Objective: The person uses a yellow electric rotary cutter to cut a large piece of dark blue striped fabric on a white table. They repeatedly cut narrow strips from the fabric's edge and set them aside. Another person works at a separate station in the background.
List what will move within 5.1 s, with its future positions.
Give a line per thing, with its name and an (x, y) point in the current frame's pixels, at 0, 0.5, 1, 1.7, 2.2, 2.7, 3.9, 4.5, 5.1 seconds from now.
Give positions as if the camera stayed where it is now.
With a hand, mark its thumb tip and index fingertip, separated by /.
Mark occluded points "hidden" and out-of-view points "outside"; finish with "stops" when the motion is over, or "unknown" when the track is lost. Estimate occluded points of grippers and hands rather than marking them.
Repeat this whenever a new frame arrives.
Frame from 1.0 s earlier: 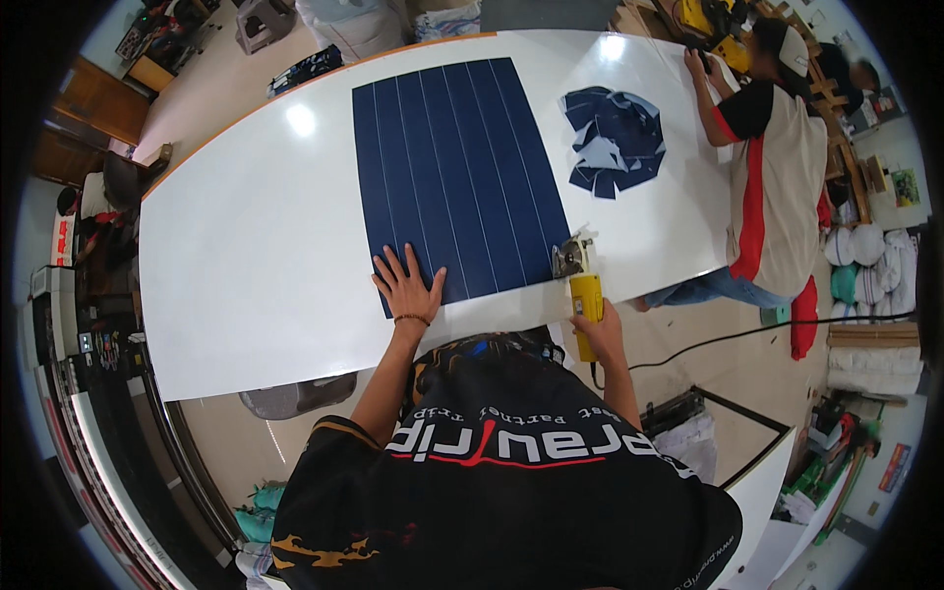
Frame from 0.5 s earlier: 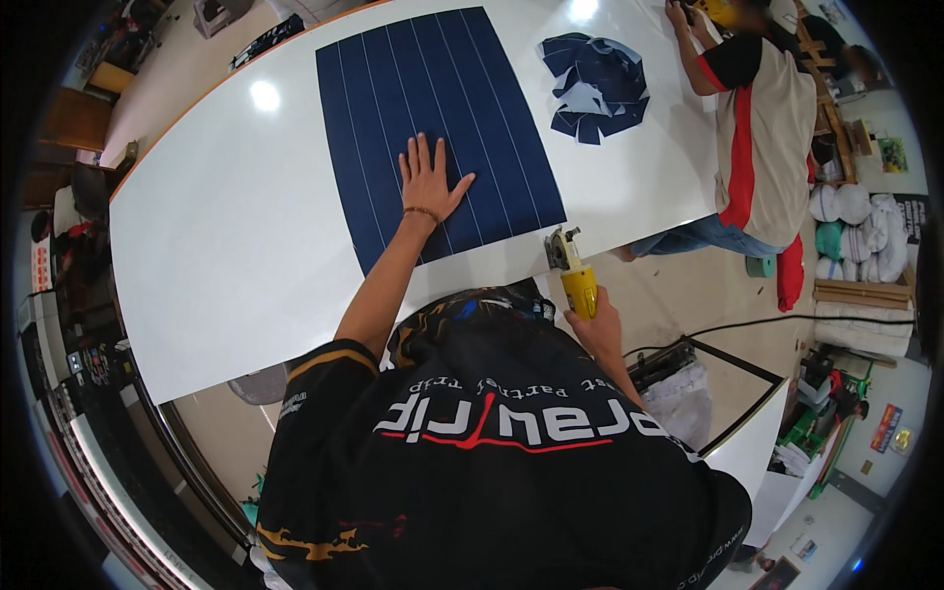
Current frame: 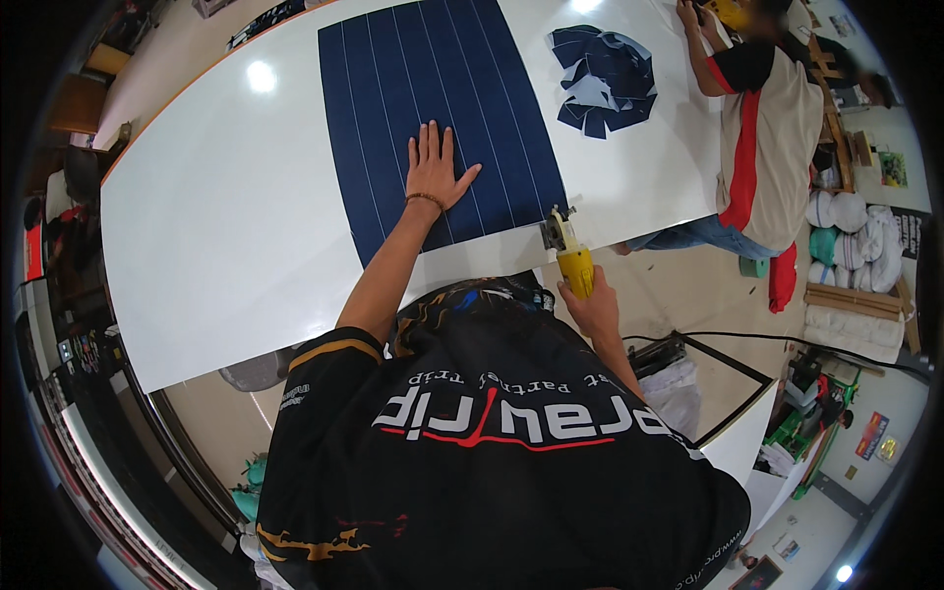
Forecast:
yellow electric rotary cutter: (571, 257) (570, 245) (566, 221) (554, 162) (538, 112) (523, 64) outside (573, 243) (545, 275)
right hand: (562, 285)/(586, 274) (561, 272)/(584, 263) (557, 249)/(581, 241) (545, 189)/(570, 181) (531, 136)/(558, 128) (515, 86)/(542, 79) (501, 11)/(517, 13) (564, 284)/(575, 256) (535, 303)/(560, 279)

